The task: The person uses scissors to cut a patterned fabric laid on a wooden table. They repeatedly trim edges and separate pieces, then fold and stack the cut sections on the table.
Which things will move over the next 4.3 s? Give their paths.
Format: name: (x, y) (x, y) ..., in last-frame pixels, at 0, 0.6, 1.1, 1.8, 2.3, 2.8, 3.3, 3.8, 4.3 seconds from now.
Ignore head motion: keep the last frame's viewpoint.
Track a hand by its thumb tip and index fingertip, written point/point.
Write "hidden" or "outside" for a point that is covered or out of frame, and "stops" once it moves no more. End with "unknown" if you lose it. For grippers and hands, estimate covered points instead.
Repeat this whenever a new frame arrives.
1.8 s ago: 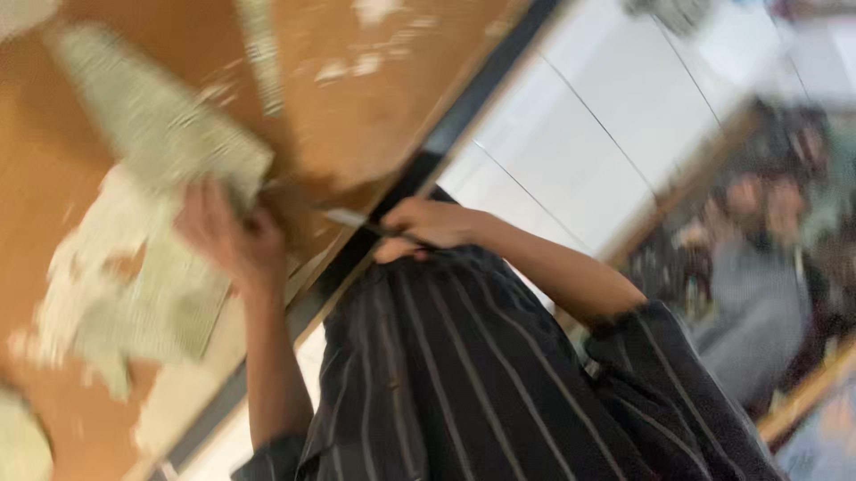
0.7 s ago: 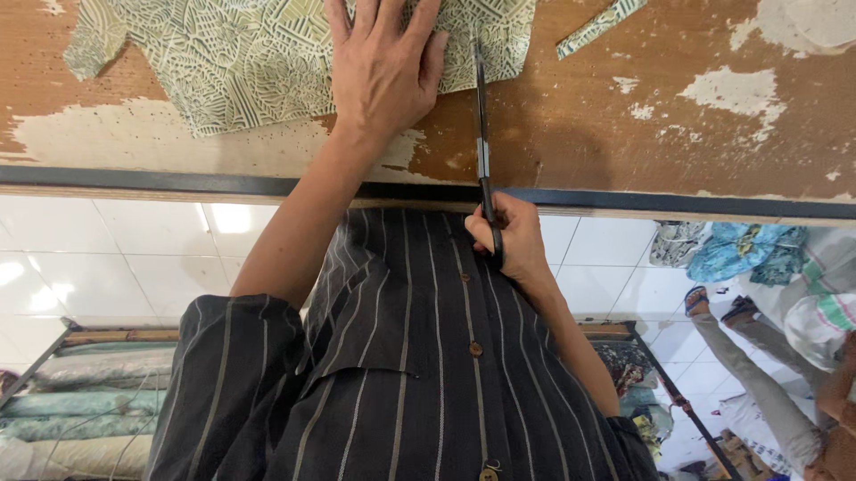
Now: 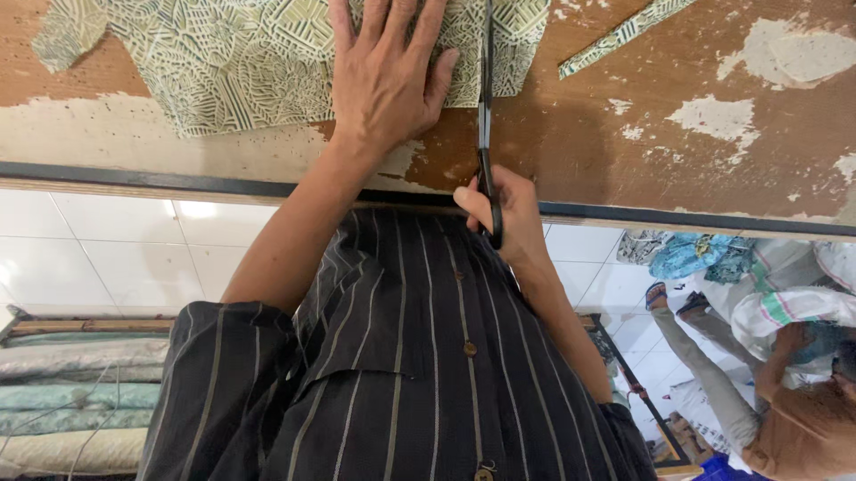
black-handled scissors: (484, 131) (539, 87) (544, 68) outside outside outside outside outside outside
left hand: (438, 52)/outside (431, 75)/outside (432, 69)/outside (425, 46)/outside (408, 33)/outside (405, 42)/(296, 4) (334, 18)/(211, 7) outside (321, 8)/outside
right hand: (464, 195)/(473, 201) (557, 160)/(573, 156) (576, 134)/(599, 131) (631, 25)/outside outside outside outside outside outside

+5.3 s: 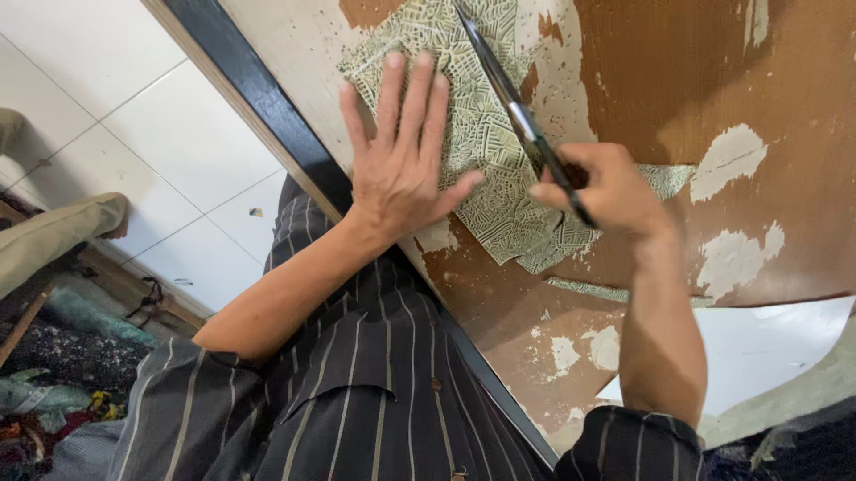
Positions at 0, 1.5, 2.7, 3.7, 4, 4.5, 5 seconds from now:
black-handled scissors: (524, 123) (563, 135) (285, 166) (305, 227) (503, 371) (554, 381) (595, 397)
pointed patterned fabric offcut: (658, 180) (658, 180) (658, 180) (658, 180) (658, 180) (600, 270) (550, 372)
thin patterned fabric strip: (613, 294) (613, 294) (613, 294) (613, 294) (613, 294) (634, 375) outside
small patterned fabric scrap: (461, 16) (461, 16) (352, 42) (427, 15) (585, 71) (587, 259) (545, 354)
left hand: (478, 168)/(427, 74) (454, 197)/(476, 178) (321, 108)/(339, 110) (345, 8)/(352, 6) (545, 51)/(563, 62) (554, 268)/(580, 272) (537, 387)/(577, 363)
right hand: (538, 193)/(555, 190) (541, 201)/(568, 205) (207, 190)/(215, 203) (246, 251)/(266, 259) (453, 346)/(449, 361) (524, 359)/(531, 357) (522, 343)/(581, 372)

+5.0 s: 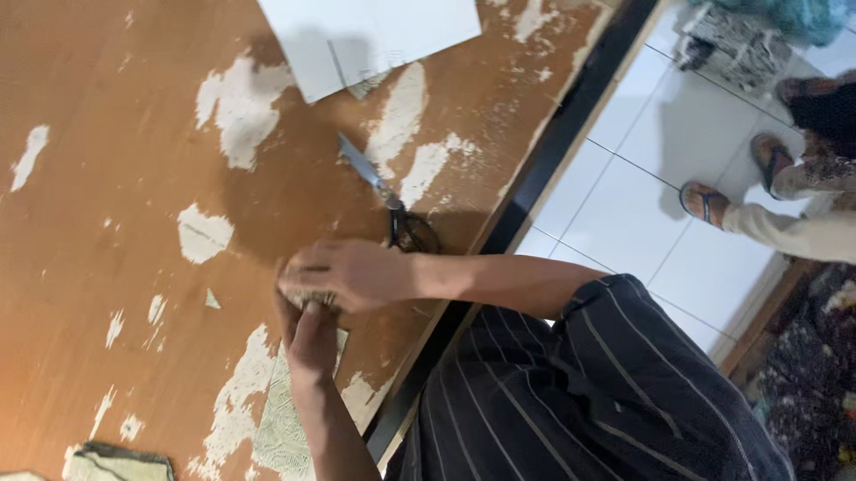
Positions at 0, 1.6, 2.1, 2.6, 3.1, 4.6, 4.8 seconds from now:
green patterned fabric piece: (288, 408) (288, 408) (288, 408) (267, 362) (276, 345) (274, 315) (263, 316)
left hand: (315, 310)/(292, 270) (387, 263)/(383, 249) (384, 277)/(372, 267) (320, 340)/(277, 351) (336, 326)/(267, 338) (274, 313)/(258, 304) (269, 323)/(235, 330)

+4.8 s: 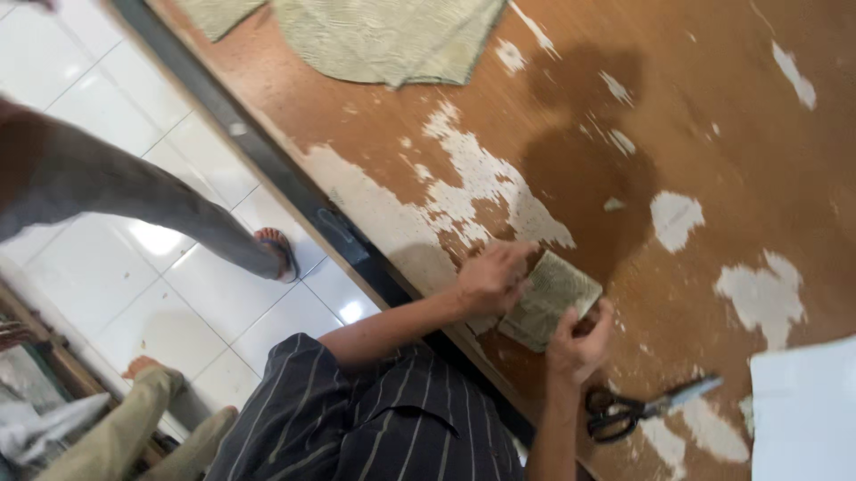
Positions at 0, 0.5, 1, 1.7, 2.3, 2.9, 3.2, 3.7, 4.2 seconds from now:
green patterned fabric piece: (548, 301) (539, 319) (539, 319) (539, 319) (539, 319) (558, 316) (565, 315) (402, 62) outside
left hand: (526, 281)/(529, 244) (492, 290)/(503, 279) (485, 285)/(497, 282) (494, 257)/(507, 247) (238, 232)/(241, 220) (289, 65)/(280, 53) (271, 80)/(270, 76) outside outside
right hand: (570, 309)/(590, 300) (568, 346)/(572, 339) (561, 341)/(569, 336) (581, 295)/(581, 289) (463, 148)/(465, 152) unknown

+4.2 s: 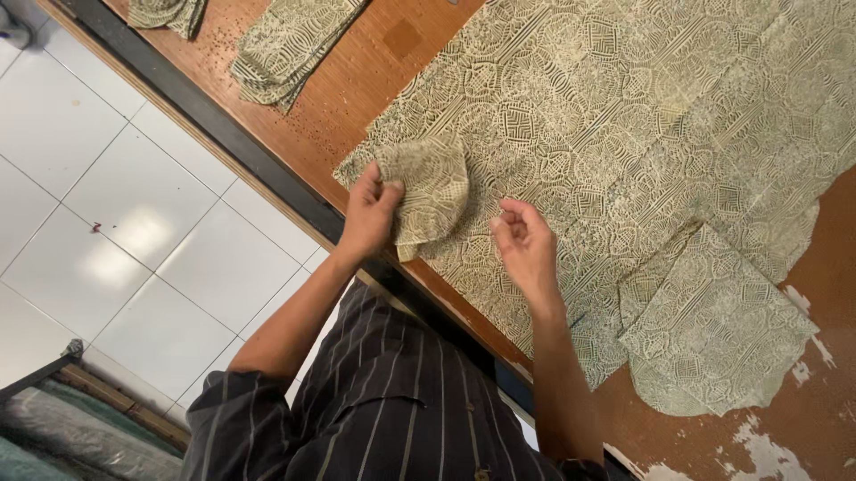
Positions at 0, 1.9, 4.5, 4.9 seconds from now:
green patterned fabric piece: (421, 191) (459, 35) (456, 208) (387, 107)
left hand: (401, 183)/(405, 158) (457, 52)/outside outside (370, 117)/(380, 88)
right hand: (496, 225)/(498, 206) (515, 14)/outside (462, 199)/(462, 186) (409, 102)/(416, 78)

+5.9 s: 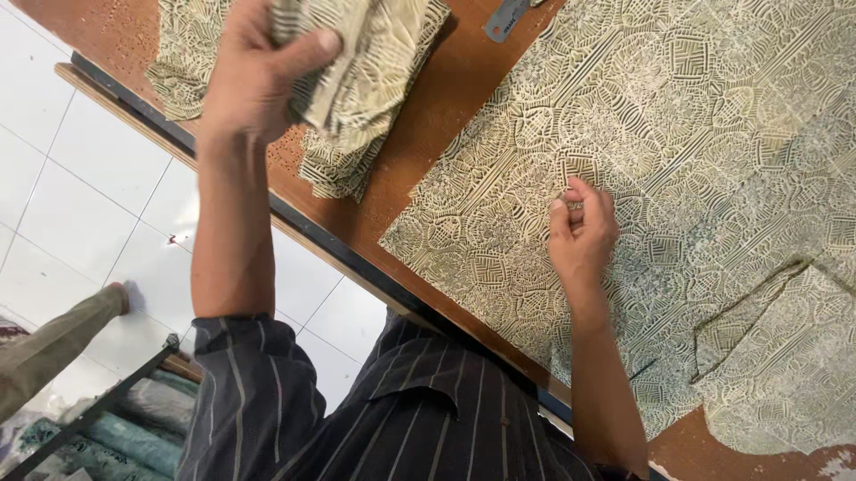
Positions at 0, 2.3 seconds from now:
right hand: (559, 203)/(566, 181) (702, 468)/outside

